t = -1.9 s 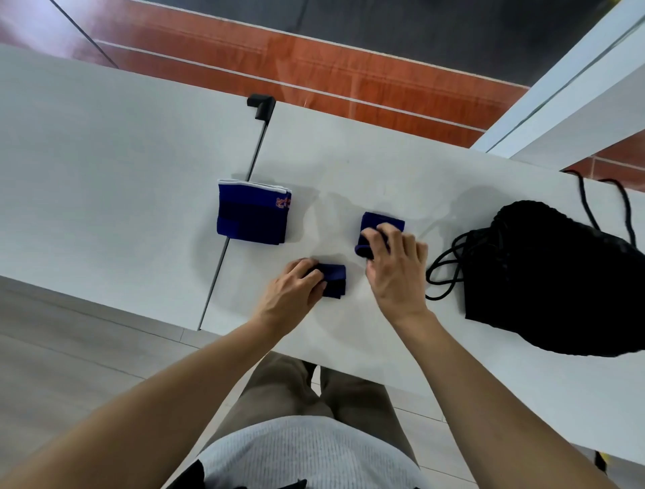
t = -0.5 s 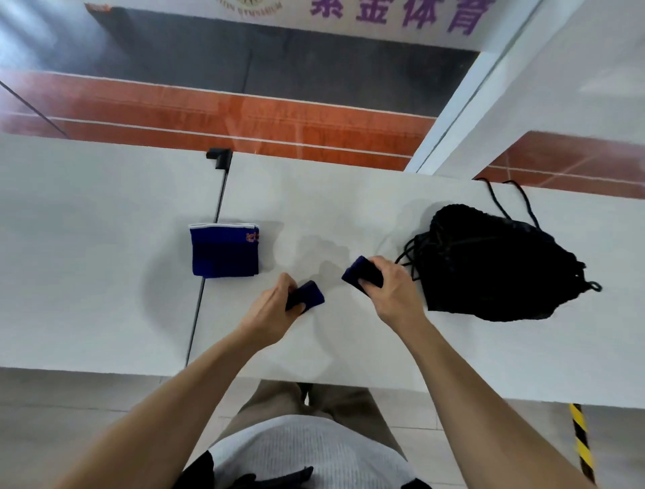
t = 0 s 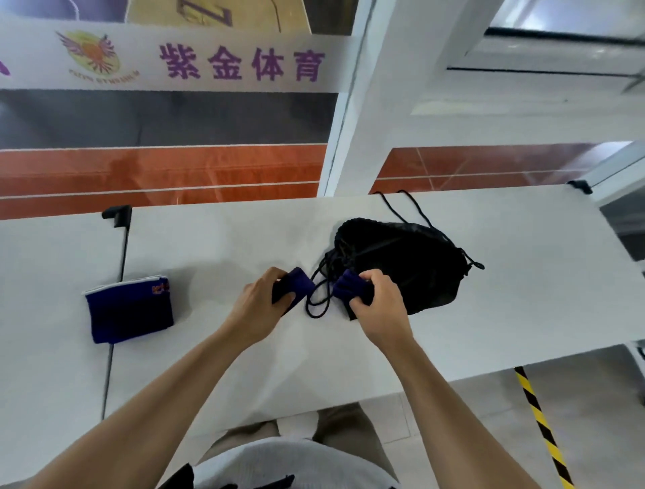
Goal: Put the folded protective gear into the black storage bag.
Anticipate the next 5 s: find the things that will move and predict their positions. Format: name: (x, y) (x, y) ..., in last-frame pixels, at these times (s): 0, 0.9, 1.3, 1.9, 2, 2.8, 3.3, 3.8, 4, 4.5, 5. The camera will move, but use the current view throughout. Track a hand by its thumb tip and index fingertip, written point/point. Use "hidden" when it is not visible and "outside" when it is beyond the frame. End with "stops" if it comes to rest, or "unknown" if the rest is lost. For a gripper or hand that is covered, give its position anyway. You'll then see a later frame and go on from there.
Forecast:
small folded blue wristband: (294, 286) (382, 253) (378, 252) hidden hidden hidden (375, 256) stops
small folded blue wristband: (352, 287) (401, 271) hidden hidden hidden hidden (391, 274) stops
folded blue sleeve with white trim: (130, 310) (130, 310) (130, 310) (130, 310) (130, 310) (130, 310) (130, 310) (141, 305) (143, 314) (197, 291) (329, 270)
left hand: (288, 291)/(287, 280) (379, 257)/(378, 249) (375, 255)/(375, 245) (374, 255)/(370, 247) (375, 257)/(371, 247) (318, 277)/(312, 260) (168, 314)/(158, 291) (117, 327)/(103, 313) (115, 331)/(110, 321) (178, 303)/(166, 289) (317, 280)/(302, 261)
right hand: (354, 298)/(358, 280) (400, 276)/(390, 265) (392, 274)/(379, 265) (396, 281)/(390, 267) (397, 278)/(394, 262) (348, 260)/(340, 239) (225, 291)/(219, 266) (158, 313)/(167, 287) (165, 306)/(167, 295) (226, 290)/(234, 271) (351, 258)/(361, 250)

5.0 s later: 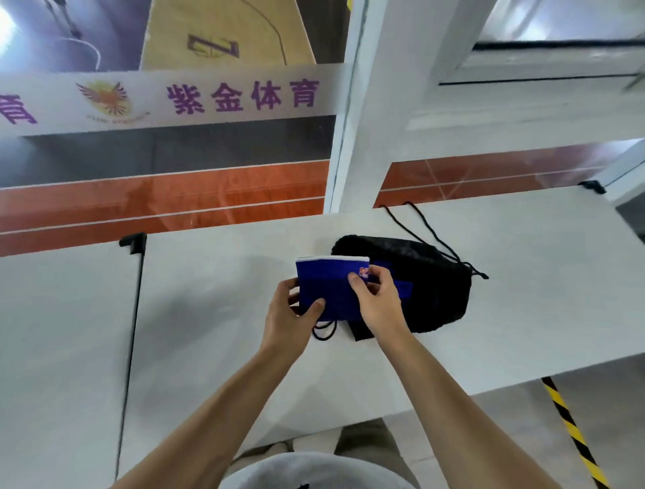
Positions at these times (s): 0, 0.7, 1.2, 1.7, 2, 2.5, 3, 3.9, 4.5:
folded blue sleeve with white trim: (333, 288) (407, 277) (418, 273) (424, 275) (426, 274) (425, 267) (436, 270) hidden hidden
black drawstring bag: (408, 283) (408, 283) (404, 284) (402, 284) (404, 283) (407, 282) (409, 284) (406, 292) (422, 293)
left hand: (320, 300)/(304, 281) (380, 284)/(379, 272) (400, 294)/(387, 268) (390, 294)/(381, 265) (387, 295)/(381, 266) (383, 293)/(383, 266) (358, 296)/(351, 295) (338, 267)/(332, 270) (386, 230)/(377, 253)
right hand: (352, 275)/(362, 267) (419, 268)/(414, 266) (437, 264)/(427, 264) (440, 260)/(438, 264) (439, 272)/(448, 262) (427, 287)/(417, 272) (477, 255)/(476, 258) (499, 235)/(496, 245) (467, 244)/(499, 259)

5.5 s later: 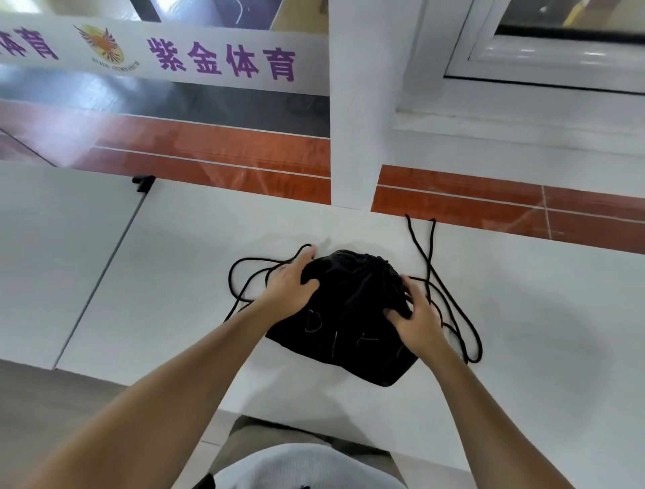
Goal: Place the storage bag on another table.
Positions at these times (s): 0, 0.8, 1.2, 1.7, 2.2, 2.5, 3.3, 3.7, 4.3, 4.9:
black drawstring bag: (347, 317) (87, 344) outside outside outside outside outside hidden hidden outside
left hand: (315, 282)/(324, 258) outside outside outside outside outside unknown
right hand: (388, 306)/(396, 282) (130, 274)/(134, 258) outside outside outside outside outside unknown

